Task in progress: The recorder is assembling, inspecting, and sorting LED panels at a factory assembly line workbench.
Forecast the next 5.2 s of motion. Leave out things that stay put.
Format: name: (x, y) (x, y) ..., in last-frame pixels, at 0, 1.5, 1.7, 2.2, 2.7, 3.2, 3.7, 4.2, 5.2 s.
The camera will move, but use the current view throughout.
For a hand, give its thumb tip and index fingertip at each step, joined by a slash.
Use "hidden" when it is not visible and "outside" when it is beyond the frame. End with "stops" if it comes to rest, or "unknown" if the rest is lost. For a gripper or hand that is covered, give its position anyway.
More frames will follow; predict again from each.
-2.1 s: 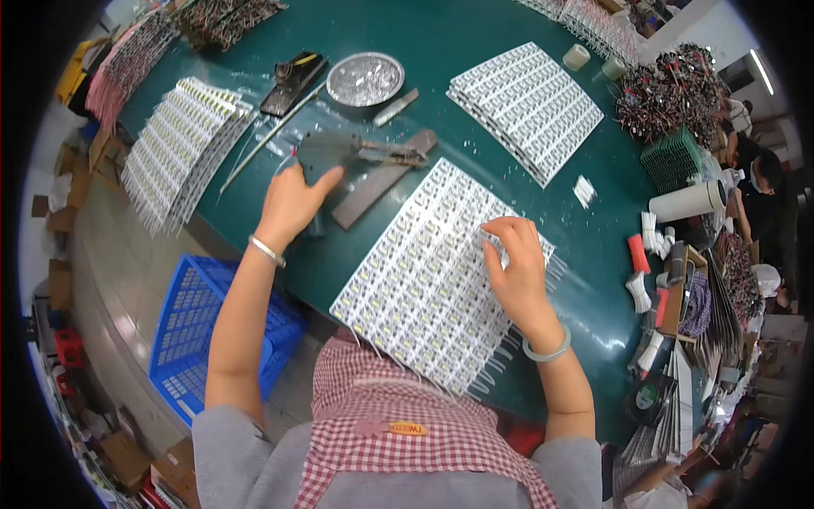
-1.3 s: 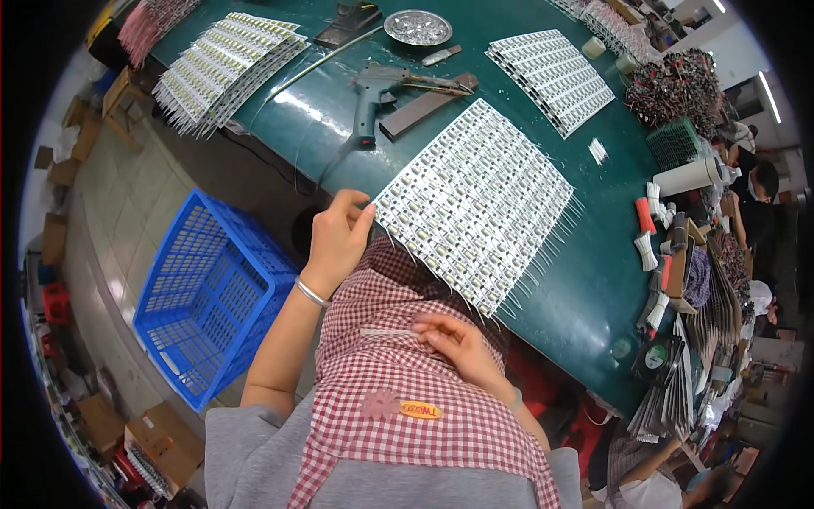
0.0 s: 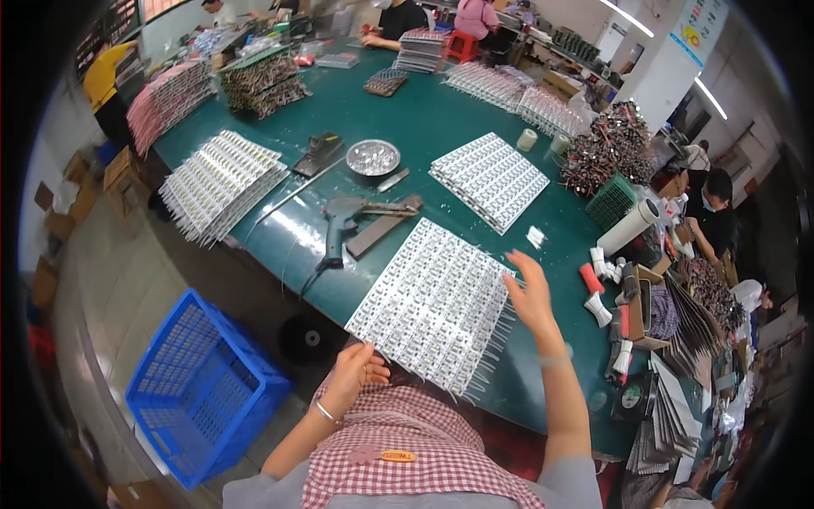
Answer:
white LED panel with wire leads: (435, 303) (232, 170) (226, 172) (225, 178) (222, 177) (224, 178) (211, 187) (190, 201) (179, 214)
stack of wired white LED panels: (220, 185) (220, 185) (220, 185) (220, 185) (220, 185) (220, 185) (215, 191) (194, 203) (183, 214)
left hand: (367, 344)/(375, 357) (186, 135)/(179, 139) (192, 124)/(185, 125) (212, 181)/(208, 180) (197, 180)/(193, 175) (233, 256)/(237, 256) (225, 237)/(228, 232) (206, 230)/(209, 228) (192, 247)/(192, 250)
right hand: (505, 280)/(509, 261) (278, 167)/(274, 166) (255, 177)/(256, 176) (237, 192)/(238, 196) (455, 186)/(456, 179) (311, 147)/(312, 137) (241, 165)/(266, 172) (251, 165)/(270, 159) (197, 179)/(218, 170)

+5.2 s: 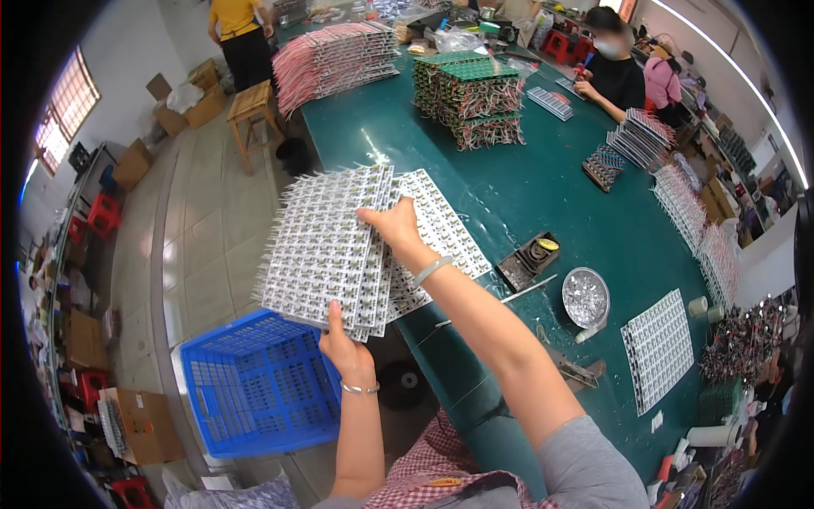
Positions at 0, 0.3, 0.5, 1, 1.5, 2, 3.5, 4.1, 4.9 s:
white LED panel with wire leads: (324, 248) (279, 253) (315, 233) (591, 458) (576, 501) (590, 498) (577, 490) (579, 496) outside
stack of wired white LED panels: (331, 255) (287, 260) (326, 240) (610, 446) (598, 489) (613, 484) (574, 491) (575, 497) outside
white LED panel with wire leads: (435, 242) (435, 242) (435, 242) (435, 242) (435, 242) (435, 242) (371, 218) (294, 209) (565, 433)
left hand: (334, 305)/(329, 298) (316, 353)/(293, 333) (329, 385)/(294, 352) (519, 472)/(538, 418) (521, 461)/(544, 457) (544, 475)/(566, 451) (333, 267)/(335, 271) (224, 249)/(224, 251) (596, 372)/(597, 370)
right hand: (362, 211)/(391, 204) (343, 235)/(362, 204) (471, 275)/(453, 216) (608, 487)/(648, 448) outside/(614, 501) outside/(614, 499) outside outside outside/(602, 507)

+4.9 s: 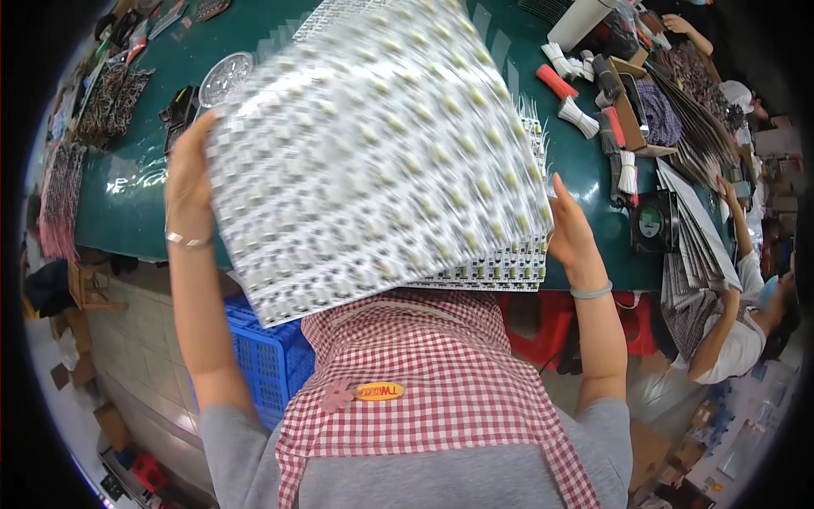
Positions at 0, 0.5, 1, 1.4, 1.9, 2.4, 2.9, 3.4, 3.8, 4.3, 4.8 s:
stack of wired white LED panels: (496, 274) (443, 200) (438, 196) (436, 200) (438, 193) (452, 134) (391, 2) (375, 16) outside stops
white LED panel with wire leads: (375, 159) (443, 192) (438, 188) (435, 193) (436, 185) (449, 125) outside (373, 12) outside outside outside
left hand: (216, 114)/(232, 107) (366, 93)/(373, 98) (359, 96)/(363, 100) (305, 135)/(299, 138) (349, 180)/(346, 190) (355, 139)/(355, 148) (344, 27)/(356, 42) (346, 32)/(357, 49) (337, 39)/(334, 54) (383, 42)/(376, 51) (380, 34)/(380, 36)
right hand: (555, 176)/(518, 178) (564, 180)/(528, 175) (566, 185)/(522, 191) (535, 202)/(519, 196) (525, 207)/(519, 193) (549, 144)/(541, 132) outside outside outside outside (444, 26)/(453, 18)

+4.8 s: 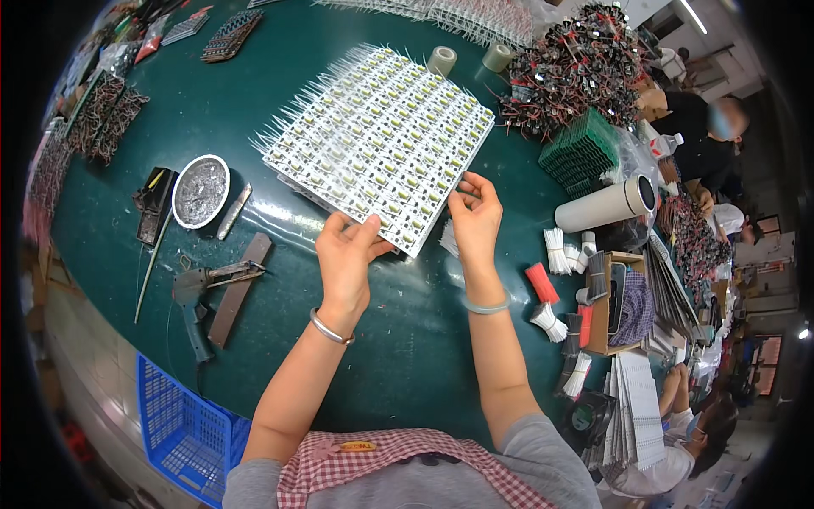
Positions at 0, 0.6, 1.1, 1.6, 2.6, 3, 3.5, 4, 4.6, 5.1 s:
white LED panel with wire leads: hidden hidden (421, 162) (405, 150) (527, 111) (467, 114) (411, 136) (439, 114) (428, 120) (412, 139)
white LED panel with wire leads: (382, 143) (381, 144) (305, 114) (259, 117) (255, 111) (348, 163) (334, 195) (314, 168) (113, 146) (73, 165)
left hand: (373, 215)/(374, 210) (363, 209)/(372, 203) (265, 192)/(271, 165) (235, 214)/(232, 185) (256, 215)/(249, 185) (363, 221)/(368, 213) (358, 217)/(366, 218) (323, 206)/(323, 198) (136, 268)/(134, 249) (110, 307)/(111, 289)
right hand: (452, 191)/(465, 176) (449, 188)/(457, 178) (439, 180)/(457, 175) (448, 172)/(462, 168) (555, 174)/(568, 164) (519, 185)/(528, 166) (459, 187)/(469, 175) (491, 186)/(500, 169) (503, 186)/(508, 165) (502, 185)/(498, 162)

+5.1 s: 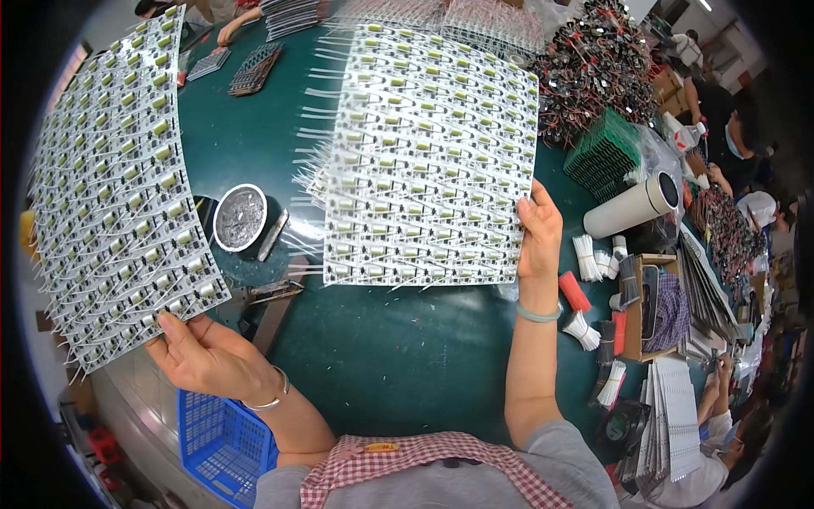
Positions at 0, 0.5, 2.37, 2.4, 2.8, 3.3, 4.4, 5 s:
white LED panel with wire leads: (432, 159) (429, 165) (409, 168) (411, 166) (409, 165) (410, 166) (411, 172) (418, 179)
stack of wired white LED panels: (315, 176) (315, 176) (315, 176) (315, 176) (315, 176) (315, 176) (342, 168) (316, 181)
white LED panel with wire leads: (117, 197) (130, 191) (395, 183) (398, 182) (407, 173) hidden hidden hidden
stack of white circuit panels: (399, 252) (399, 252) (399, 252) (399, 252) hidden hidden (397, 187) (402, 193)
left hand: (156, 317)/(157, 302) (164, 314)/(149, 295) (399, 232)/(409, 236) (399, 232)/(409, 236) (385, 235)/(397, 245) (379, 242)/(388, 247) (384, 228)/(389, 226) (379, 239)/(384, 218)
right hand: (521, 197)/(517, 174) (517, 201)/(514, 177) (471, 194)/(476, 183) (472, 194)/(476, 183) (474, 194)/(472, 195) (506, 87)/(508, 102) (461, 89)/(457, 115) (487, 105)/(488, 130)

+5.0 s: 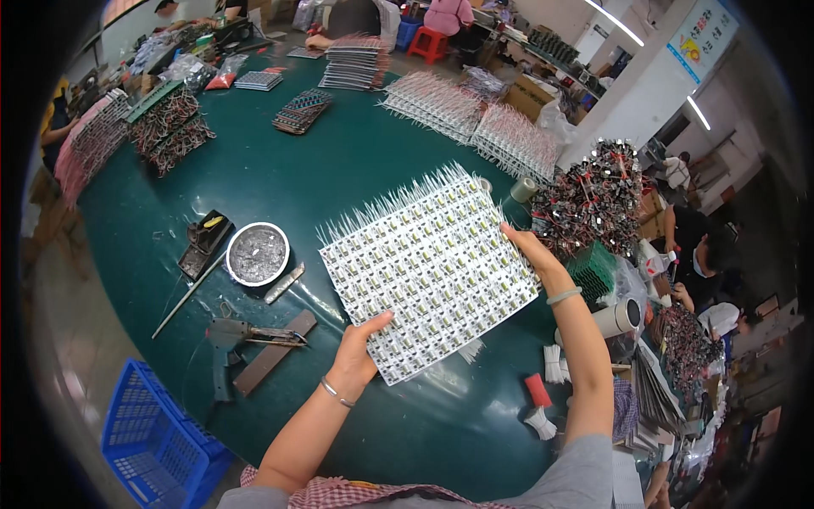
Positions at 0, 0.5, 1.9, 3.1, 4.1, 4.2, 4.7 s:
white LED panel with wire leads: (430, 274) (463, 342) (430, 457) (96, 258) (102, 222) (102, 220) (91, 220)
stack of wired white LED panels: (430, 279) (467, 309) (453, 431) (106, 265) (105, 233) (105, 230) (93, 229)
stack of white circuit panels: (427, 286) (470, 254) (485, 414) (123, 306) (105, 266) (105, 265) (95, 260)
left hand: (390, 318)/(393, 300) (393, 371)/(377, 316) (372, 439)/(382, 369) (83, 290)/(91, 281) (77, 224)/(72, 225) (74, 232)/(70, 230) (97, 312)/(95, 309)
right hand: (502, 224)/(493, 243) (585, 351)/(578, 326) (470, 458)/(479, 448) (128, 234)/(143, 235) (112, 219)/(123, 223) (109, 215)/(119, 221) (168, 163)/(175, 166)

